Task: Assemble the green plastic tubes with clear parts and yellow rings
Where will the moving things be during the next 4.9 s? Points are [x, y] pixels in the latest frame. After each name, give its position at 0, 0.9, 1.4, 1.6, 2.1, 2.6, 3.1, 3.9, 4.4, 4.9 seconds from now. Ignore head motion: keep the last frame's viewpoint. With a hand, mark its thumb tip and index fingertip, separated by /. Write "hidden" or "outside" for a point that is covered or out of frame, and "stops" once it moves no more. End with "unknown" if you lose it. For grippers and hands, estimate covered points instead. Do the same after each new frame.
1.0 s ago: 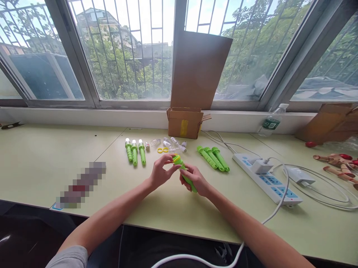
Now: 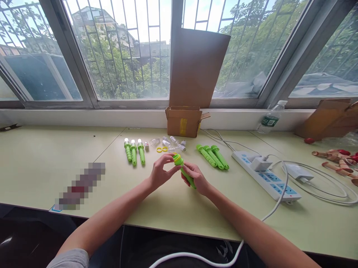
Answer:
green plastic tube: [185, 171] [184, 165] [185, 170] [184, 170] [183, 164] [183, 168] [182, 163] [182, 168] stops
left hand: [180, 169]/[175, 162] [180, 166]/[174, 161] [180, 168]/[174, 160] [179, 166]/[173, 160] stops
right hand: [183, 166]/[182, 173] [181, 167]/[180, 165] [183, 165]/[182, 170] [183, 164]/[181, 170] [179, 167]/[178, 166] [180, 169]/[179, 171] [179, 168]/[179, 164] [180, 168]/[178, 167] [180, 168]/[178, 170] [180, 166]/[179, 171]

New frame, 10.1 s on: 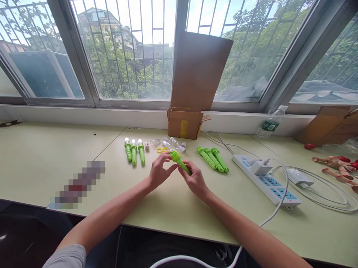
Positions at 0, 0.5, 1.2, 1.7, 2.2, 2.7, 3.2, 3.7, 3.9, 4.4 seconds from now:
green plastic tube: [182, 165] [184, 170] [183, 166] [184, 171] [183, 166] [185, 171] [183, 167] [185, 170] [185, 171] [183, 166]
right hand: [179, 169]/[179, 165] [181, 168]/[179, 170] [181, 167]/[178, 166] [184, 166]/[178, 169] [180, 167]/[179, 167] [183, 166]/[180, 169] [178, 169]/[177, 169] [180, 168]/[181, 173] [182, 168]/[181, 173] [180, 167]/[179, 168]

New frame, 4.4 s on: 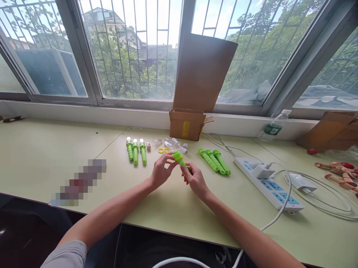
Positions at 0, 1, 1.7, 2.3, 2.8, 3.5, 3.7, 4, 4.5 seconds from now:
green plastic tube: [185, 167] [185, 170] [186, 172] [186, 171] [186, 171] [186, 173] stops

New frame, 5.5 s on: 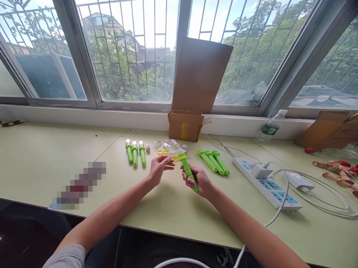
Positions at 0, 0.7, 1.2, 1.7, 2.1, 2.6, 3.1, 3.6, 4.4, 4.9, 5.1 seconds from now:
green plastic tube: [189, 171] [189, 172] [188, 171] [188, 171] [188, 171] [189, 170] [191, 165] [191, 151] [190, 154] stops
right hand: [186, 165]/[183, 168] [187, 165]/[183, 168] [187, 165]/[182, 168] [187, 165]/[183, 168] [187, 164]/[183, 167] [188, 164]/[183, 167] [190, 161]/[186, 162] [189, 149]/[187, 151] [186, 153]/[187, 154] stops

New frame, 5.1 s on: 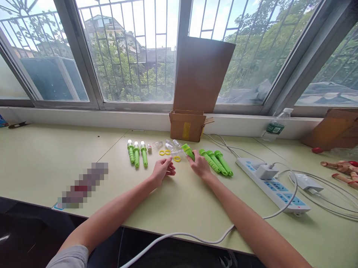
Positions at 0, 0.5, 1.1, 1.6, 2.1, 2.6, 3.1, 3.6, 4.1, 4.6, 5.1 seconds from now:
green plastic tube: [192, 156] [194, 154] [197, 155] [194, 156] [189, 158] [190, 159] [184, 163] [186, 160] [187, 161] [185, 162] [185, 164]
clear part with white base: [182, 154] [185, 152] [188, 153] [187, 156] [184, 158] [184, 161] [175, 163] [170, 157] stops
left hand: [173, 157]/[172, 165] [173, 157]/[172, 165] [173, 157]/[172, 165] [173, 158]/[172, 166] [174, 158]/[172, 166] [174, 159]/[172, 163] [176, 162]/[174, 162] [170, 156]/[166, 159] [166, 153]/[164, 155] stops
right hand: [188, 156]/[190, 155] [189, 154]/[194, 153] [196, 157]/[197, 155] [193, 158]/[193, 154] [190, 163]/[186, 158] [187, 163]/[186, 160] [178, 168]/[178, 164] [184, 165]/[181, 159] [187, 164]/[183, 157] [187, 166]/[182, 159] [187, 167]/[181, 160]

